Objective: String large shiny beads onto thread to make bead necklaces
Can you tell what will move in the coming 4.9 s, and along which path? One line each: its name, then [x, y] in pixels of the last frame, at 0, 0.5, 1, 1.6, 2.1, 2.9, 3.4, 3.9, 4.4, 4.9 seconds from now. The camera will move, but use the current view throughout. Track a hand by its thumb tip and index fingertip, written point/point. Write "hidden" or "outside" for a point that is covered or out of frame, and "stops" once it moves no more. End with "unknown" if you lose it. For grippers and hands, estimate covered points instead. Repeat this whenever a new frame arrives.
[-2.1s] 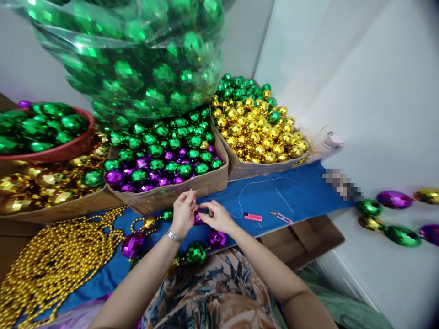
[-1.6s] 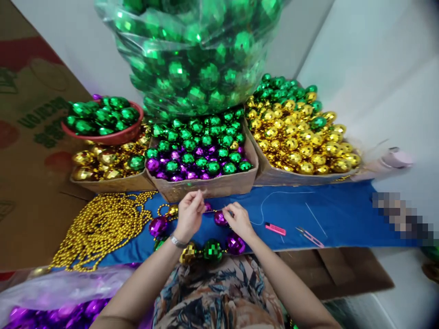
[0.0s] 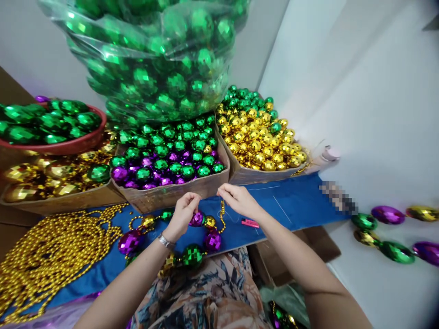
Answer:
purple, green and gold bead necklace: [180, 241] [181, 242] [182, 239] [183, 239] [185, 238] [187, 239] [185, 238] [189, 238] stops
long white thread: [247, 187] [235, 212] [217, 190] [230, 202] [230, 187] [222, 202] [256, 177] [279, 191] [279, 191] [261, 168]
left hand: [201, 196]/[199, 201] [202, 194]/[200, 198] [195, 192]/[193, 195] [194, 192]/[192, 194] [197, 191]/[194, 193] [208, 190]/[207, 194] [204, 190]/[201, 195] [209, 190]/[206, 194] [211, 190]/[208, 193] [212, 189]/[209, 194]
right hand: [220, 190]/[218, 197] [220, 192]/[220, 194] [209, 171]/[205, 179] [230, 216]/[230, 212] [234, 193]/[226, 174] [207, 181]/[191, 165] [363, 132]/[357, 123] [216, 197]/[215, 189] [215, 203]/[214, 201] [361, 109]/[354, 99]

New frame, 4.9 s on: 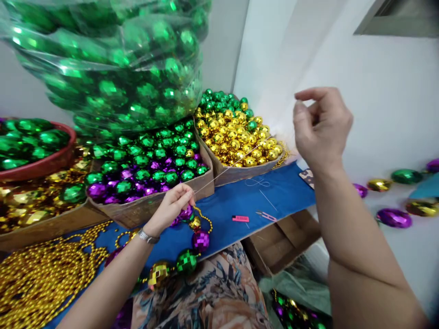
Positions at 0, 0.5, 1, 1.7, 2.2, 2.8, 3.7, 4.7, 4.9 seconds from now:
purple, green and gold bead necklace: [175, 245] [177, 244] [173, 245] [170, 249] [179, 248] [177, 247] [178, 246] [195, 234] [184, 245]
long white thread: [237, 165] [258, 186] stops
left hand: [194, 192]/[192, 197] [200, 196]/[197, 201] [199, 202]/[197, 207] [198, 208]/[201, 208] [200, 203]/[200, 208] [200, 208]/[203, 208] [200, 210]/[205, 209] [186, 205]/[186, 206] [190, 198]/[190, 202]
right hand: [302, 106]/[298, 98] [209, 202]/[207, 193] [206, 202]/[206, 202] [186, 187]/[190, 186] [175, 202]/[172, 196] [205, 200]/[198, 202] [203, 199]/[198, 203] [216, 200]/[216, 205] [212, 201]/[213, 207]

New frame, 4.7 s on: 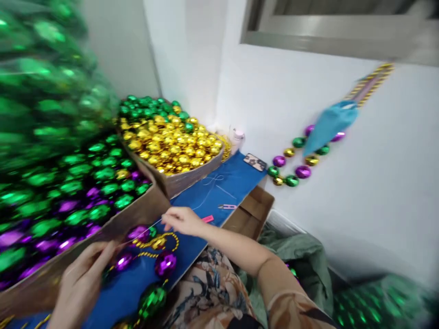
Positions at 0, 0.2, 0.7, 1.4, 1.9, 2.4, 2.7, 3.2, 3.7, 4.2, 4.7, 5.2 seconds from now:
purple, green and gold bead necklace: [144, 270] [127, 294] [109, 302] [118, 297] [57, 300] [64, 282] [109, 282] [129, 270] [131, 270] [127, 277] [143, 274] [132, 278]
left hand: [120, 243]/[124, 243] [119, 233]/[123, 237] [100, 229]/[109, 233] [106, 240]/[108, 252] outside/[8, 186] unknown
right hand: [165, 218]/[167, 223] [160, 221]/[164, 227] [156, 196]/[161, 200] [146, 219]/[158, 214] [102, 180]/[134, 176] [28, 152]/[85, 159] [116, 222]/[141, 199] [146, 219]/[151, 219] [151, 221]/[150, 223] [148, 230]/[143, 227] [146, 240]/[144, 240] [133, 238]/[136, 244]

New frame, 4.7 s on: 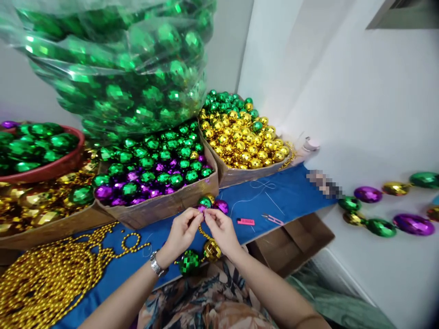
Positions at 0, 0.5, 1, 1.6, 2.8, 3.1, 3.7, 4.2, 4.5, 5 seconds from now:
left hand: [203, 216]/[203, 222] [198, 217]/[197, 227] [191, 220]/[193, 219] [191, 226]/[202, 213] [195, 225]/[196, 219] [195, 223]/[199, 219] [174, 212]/[174, 217] [179, 210]/[183, 217] [198, 214]/[201, 211] [187, 210]/[189, 213]
right hand: [206, 215]/[203, 214] [200, 210]/[200, 215] [203, 216]/[205, 220] [202, 222]/[204, 225] [200, 224]/[203, 228] [198, 224]/[201, 227] [229, 189]/[228, 195] [220, 202]/[221, 208] [199, 206]/[197, 207] [194, 217]/[193, 216]

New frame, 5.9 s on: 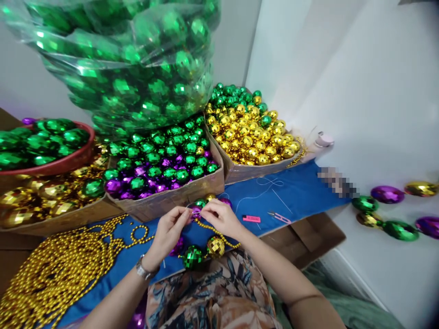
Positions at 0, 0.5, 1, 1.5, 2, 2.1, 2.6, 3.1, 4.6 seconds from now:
purple, green and gold bead necklace: [204, 237] [202, 236] [200, 237] [200, 237] [201, 237] [201, 238] [210, 234] [216, 233] [209, 233]
pink thread snips: [280, 218] [280, 218] [280, 218] [280, 218] [280, 218] [280, 218] [280, 218] [274, 214] [228, 211]
left hand: [188, 212]/[189, 214] [183, 207]/[182, 214] [186, 207]/[188, 214] [196, 207]/[198, 208] [194, 206]/[195, 206] [194, 205]/[197, 203] [209, 218]/[216, 206] [213, 215]/[218, 206] [215, 219]/[222, 199]
right hand: [203, 212]/[202, 216] [223, 192]/[226, 197] [201, 218]/[199, 210] [208, 197]/[206, 203] [199, 212]/[200, 216] [198, 206]/[200, 214] [222, 166]/[220, 175] [271, 202]/[269, 200] [221, 216]/[220, 215]

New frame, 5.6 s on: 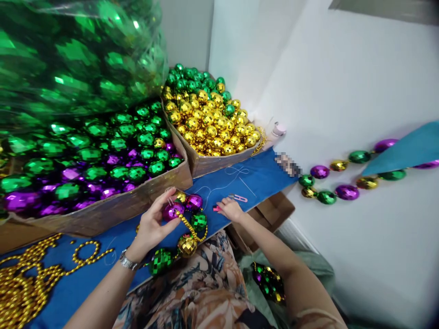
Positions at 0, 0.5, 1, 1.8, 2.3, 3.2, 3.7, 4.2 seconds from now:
purple, green and gold bead necklace: [178, 232] [172, 235] [169, 238] [168, 239] [168, 239] [277, 292] outside [283, 306]
pink lighter: [217, 208] [196, 202] [192, 202] [189, 202] [192, 202] [222, 210] stops
right hand: [218, 211]/[217, 205] [194, 212]/[190, 206] [185, 210]/[185, 205] [180, 207]/[185, 205] [186, 205]/[188, 199] unknown

